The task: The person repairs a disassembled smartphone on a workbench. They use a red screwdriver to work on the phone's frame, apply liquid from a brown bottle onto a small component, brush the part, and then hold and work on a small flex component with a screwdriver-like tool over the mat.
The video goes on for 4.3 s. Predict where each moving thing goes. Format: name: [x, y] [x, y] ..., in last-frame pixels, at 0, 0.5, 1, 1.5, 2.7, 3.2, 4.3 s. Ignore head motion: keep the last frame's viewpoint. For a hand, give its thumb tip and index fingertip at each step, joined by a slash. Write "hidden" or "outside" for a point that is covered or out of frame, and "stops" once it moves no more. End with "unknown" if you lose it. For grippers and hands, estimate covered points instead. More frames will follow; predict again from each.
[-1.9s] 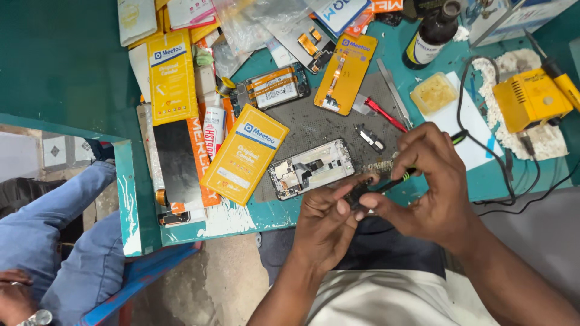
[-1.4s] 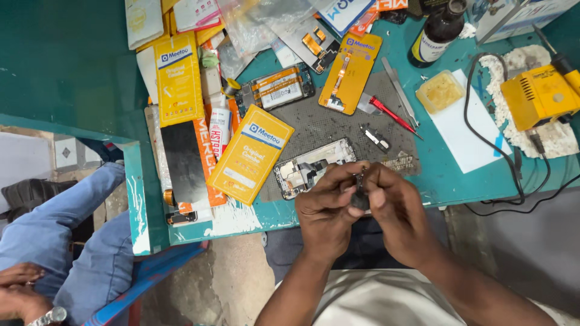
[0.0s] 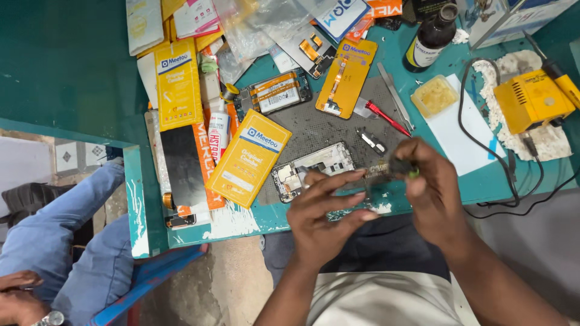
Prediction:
small circuit board with blue flex tab: [367, 190] [371, 195] [367, 193] [349, 176] [331, 173] [316, 163] [323, 219]
green and black toothbrush: [405, 169] [417, 185] [402, 184] [408, 137] [377, 130] stops
brown bottle: [430, 40] [430, 40] [430, 40] [430, 40] [430, 40] [430, 40] [423, 129]
left hand: [373, 219]/[362, 199] [381, 222]/[314, 162] [381, 216]/[319, 157] [360, 195]/[310, 149] [309, 188]/[329, 142] [292, 171]/[312, 158] [349, 249]/[266, 213]
right hand: [403, 171]/[396, 171] [385, 203]/[391, 208] [382, 196]/[379, 200] [388, 141]/[394, 116] [374, 200]/[370, 178] [386, 192]/[385, 177] [399, 163]/[407, 153]

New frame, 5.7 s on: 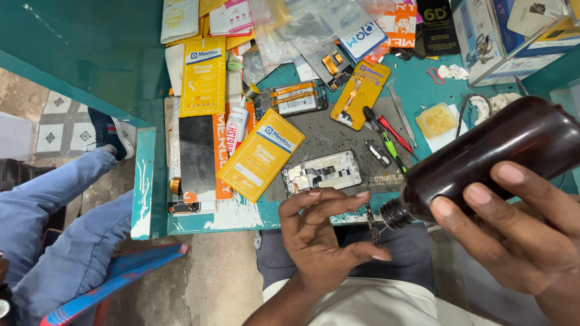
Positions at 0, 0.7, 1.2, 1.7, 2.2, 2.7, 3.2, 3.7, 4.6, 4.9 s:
small circuit board with blue flex tab: [372, 224] [348, 208] [340, 198] [350, 187] [357, 191] [357, 195] [353, 187] [354, 190] [351, 192] [349, 189]
green and black toothbrush: [387, 142] [387, 142] [389, 129] [397, 199] [411, 197] [407, 198] [409, 201] [402, 205] [395, 217] [394, 209]
brown bottle: [489, 156] [434, 64] stops
left hand: [387, 259]/[318, 197] [362, 225]/[349, 199] [348, 211]/[335, 186] [358, 195]/[337, 151] [373, 200]/[336, 148] [373, 203]/[329, 148] [370, 198]/[325, 149] [375, 201]/[326, 144] [373, 206]/[326, 145] [370, 201]/[325, 147]
right hand: [460, 192]/[437, 204] [416, 70]/[451, 40] [386, 121]/[391, 111] [394, 183]/[383, 160] [411, 190]/[400, 164] [409, 191]/[401, 165] [411, 193]/[395, 170] [402, 201]/[396, 179] [400, 207]/[388, 186] [404, 202]/[391, 179]

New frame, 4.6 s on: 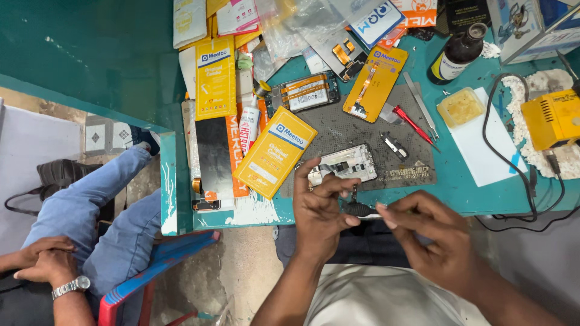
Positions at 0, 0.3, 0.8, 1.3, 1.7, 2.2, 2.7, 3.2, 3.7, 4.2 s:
small circuit board with blue flex tab: [353, 198] [352, 195] [353, 196] [345, 187] [365, 214] [387, 178] [367, 152] [370, 148] [369, 154] [369, 154]
green and black toothbrush: [405, 217] [406, 209] [426, 174] [436, 122] [440, 118] stops
phone frame with silver interior: [337, 168] [337, 168] [337, 168] [337, 168] [337, 168] [332, 165] [311, 136] [315, 140] stops
left hand: [363, 222]/[321, 159] [361, 217]/[320, 160] [345, 207]/[330, 159] [327, 193]/[338, 177] [360, 215]/[358, 215] [349, 178]/[333, 164] [330, 149]/[314, 139] [364, 144]/[363, 137] [377, 139]/[378, 136] [394, 157]/[386, 153]
right hand: [393, 221]/[379, 203] [396, 218]/[380, 197] [417, 186]/[398, 164] [439, 131]/[440, 115] [372, 223]/[372, 206] [393, 185]/[393, 173] [381, 165]/[372, 149] [415, 149]/[421, 147] [428, 154]/[434, 153] [435, 161]/[442, 160]

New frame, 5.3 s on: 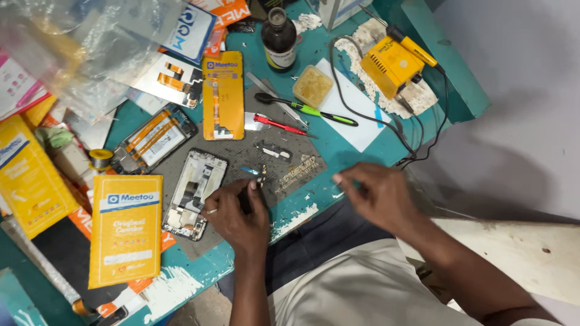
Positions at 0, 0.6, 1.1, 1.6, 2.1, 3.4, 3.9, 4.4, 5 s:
phone frame with silver interior: [195, 194] [195, 194] [195, 194] [195, 194] [195, 194] [118, 215] [147, 258] [154, 247] [229, 183]
small steel scalpel blade: hidden hidden hidden hidden hidden [216, 216] [199, 223] [263, 189] [345, 145]
left hand: [253, 183]/[246, 181] [255, 183]/[243, 182] [251, 191]/[233, 189] [253, 250]/[234, 212] [258, 213]/[232, 211] [136, 277]/[115, 238] [150, 317]/[123, 291] [159, 298]/[124, 300] [252, 197]/[202, 191]
right hand: [342, 177]/[345, 175] [406, 133]/[413, 128] [403, 136]/[404, 136] [329, 177]/[347, 182] [324, 173]/[339, 180] [336, 158]/[348, 162] [216, 218]/[218, 207] [218, 222]/[220, 219] [351, 153]/[346, 144]

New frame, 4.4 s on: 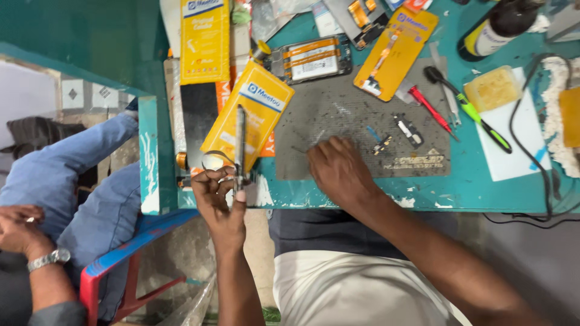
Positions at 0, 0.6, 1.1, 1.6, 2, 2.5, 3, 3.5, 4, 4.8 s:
phone frame with silver interior: [240, 149] [322, 136] stops
small steel scalpel blade: [389, 153] [504, 160] [557, 171] [546, 283] outside outside [439, 319] [514, 239] [549, 202] [414, 123]
plastic tub of yellow flux paste: [493, 89] [493, 89] [516, 89] [447, 194] [420, 226] [412, 225] [412, 213] [420, 126] [483, 86] [483, 86]
left hand: [244, 188]/[216, 172] [366, 156]/[333, 123] [521, 111]/[544, 57] [479, 233]/[445, 213] [441, 294]/[389, 306] [426, 296]/[364, 322] [429, 284]/[363, 306] [442, 163]/[421, 104] [430, 134]/[427, 114] [376, 122]/[377, 114]
right hand: [312, 160]/[316, 158] [484, 174]/[487, 162] [518, 186]/[532, 183] [507, 264]/[535, 263] [442, 287]/[470, 297] [421, 299]/[448, 304] [428, 288]/[453, 285] outside [559, 230]/[550, 230] [421, 148]/[426, 148]

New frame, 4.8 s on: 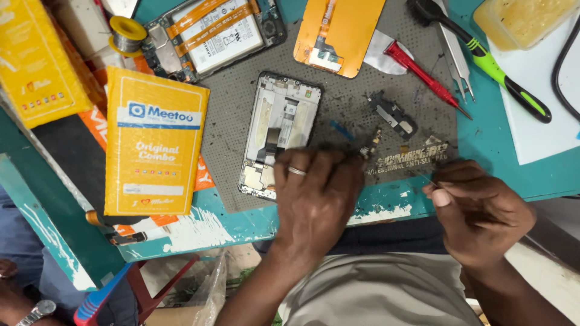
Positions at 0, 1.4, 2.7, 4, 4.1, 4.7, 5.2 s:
small circuit board with blue flex tab: [372, 145] [365, 151] [360, 149] stops
small steel scalpel blade: [428, 183] [441, 183] [378, 148] [375, 149] [375, 150] stops
left hand: [360, 167]/[359, 157] [387, 166]/[364, 129] [374, 192]/[358, 143] [374, 194]/[356, 145] stops
right hand: [437, 188]/[445, 190] [452, 188]/[459, 187] [384, 166]/[388, 161] [383, 166]/[385, 159] [380, 170]/[385, 163] [383, 177]/[383, 167] [381, 176]/[383, 169]

